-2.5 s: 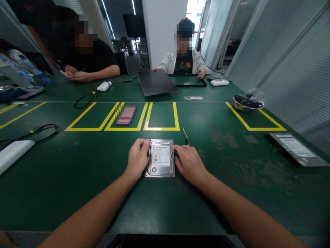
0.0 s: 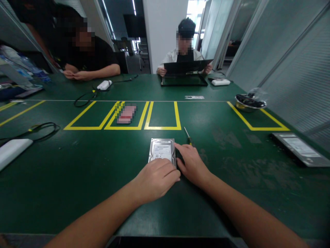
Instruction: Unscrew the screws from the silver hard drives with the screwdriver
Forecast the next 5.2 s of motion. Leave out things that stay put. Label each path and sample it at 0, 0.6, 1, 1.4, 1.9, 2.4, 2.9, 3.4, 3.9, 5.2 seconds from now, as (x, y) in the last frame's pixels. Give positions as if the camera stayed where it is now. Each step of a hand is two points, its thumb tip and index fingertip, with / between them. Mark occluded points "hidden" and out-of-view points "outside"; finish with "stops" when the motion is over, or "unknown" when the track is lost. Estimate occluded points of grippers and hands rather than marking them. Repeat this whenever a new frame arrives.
left hand: (178, 178)/(177, 177) (180, 182)/(179, 180) (180, 182)/(179, 180) (178, 177)/(176, 176) (175, 175)/(175, 175) (177, 176)/(174, 175) (172, 167)/(172, 168) (174, 172)/(175, 173) (176, 176)/(176, 177) (176, 177)/(178, 178)

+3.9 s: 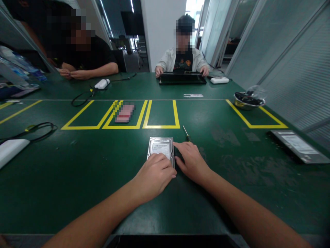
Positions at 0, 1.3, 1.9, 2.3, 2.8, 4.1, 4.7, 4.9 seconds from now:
black and yellow screwdriver: (188, 138) (188, 138) (188, 138) (189, 139) (197, 133) (190, 159) (186, 162) (185, 162)
right hand: (178, 157)/(173, 146) (179, 156)/(173, 144) (189, 148)/(189, 144) (192, 149)/(191, 141) (201, 134)/(202, 130) (196, 151)/(193, 147) (189, 162)/(183, 151) (188, 162)/(185, 148)

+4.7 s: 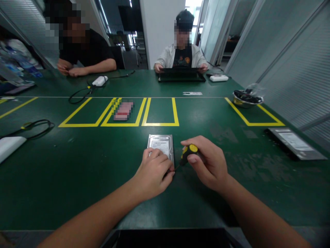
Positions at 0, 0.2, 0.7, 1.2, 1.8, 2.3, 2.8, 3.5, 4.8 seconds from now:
black and yellow screwdriver: (185, 157) (184, 156) (178, 158) (178, 160) (182, 159) (183, 161) (182, 162) (181, 166) (180, 169)
right hand: (188, 157)/(182, 147) (187, 157)/(184, 143) (180, 159)/(179, 149) (182, 160)/(183, 158) (179, 163)/(182, 167) (184, 159)/(185, 161) (187, 157)/(182, 157) (187, 160)/(183, 166) (186, 164)/(181, 171)

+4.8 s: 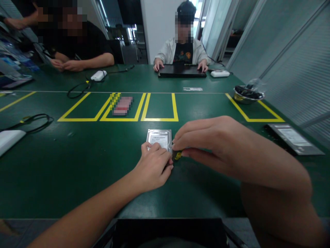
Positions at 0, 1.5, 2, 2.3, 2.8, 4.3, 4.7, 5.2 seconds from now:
right hand: (183, 150)/(177, 158) (179, 146)/(172, 150) (183, 146)/(171, 151) (184, 145)/(171, 150) (186, 143)/(174, 151) (184, 145)/(175, 151) (184, 146)/(177, 153) (182, 149)/(171, 157)

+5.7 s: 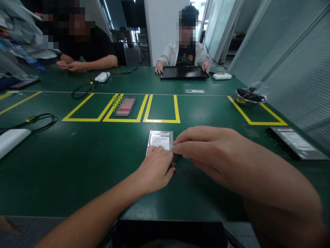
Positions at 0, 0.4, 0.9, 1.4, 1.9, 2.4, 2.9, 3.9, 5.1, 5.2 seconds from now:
black and yellow screwdriver: (176, 158) (176, 156) (177, 157) (178, 155) (177, 155) (178, 154) (177, 154) (177, 153) (181, 149) (179, 153)
left hand: (174, 166)/(175, 160) (173, 167)/(174, 162) (174, 167)/(174, 162) (176, 166)/(176, 161) (174, 168)/(172, 165) stops
right hand: (185, 152)/(173, 158) (185, 152)/(175, 156) (186, 153)/(174, 157) (183, 153)/(180, 157) (186, 151)/(176, 158) (185, 150)/(180, 160) (184, 151)/(180, 158) (184, 151)/(177, 153) (184, 152)/(186, 153) (186, 151)/(182, 156)

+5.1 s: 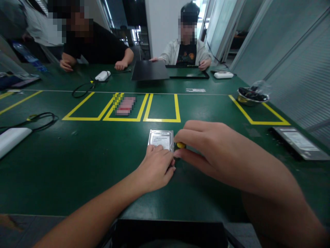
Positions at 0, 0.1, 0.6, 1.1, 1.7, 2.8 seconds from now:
right hand: (182, 150)/(184, 152) (184, 150)/(180, 155) (181, 151)/(174, 156) (183, 149)/(176, 158) (183, 151)/(177, 155) (181, 149)/(176, 154)

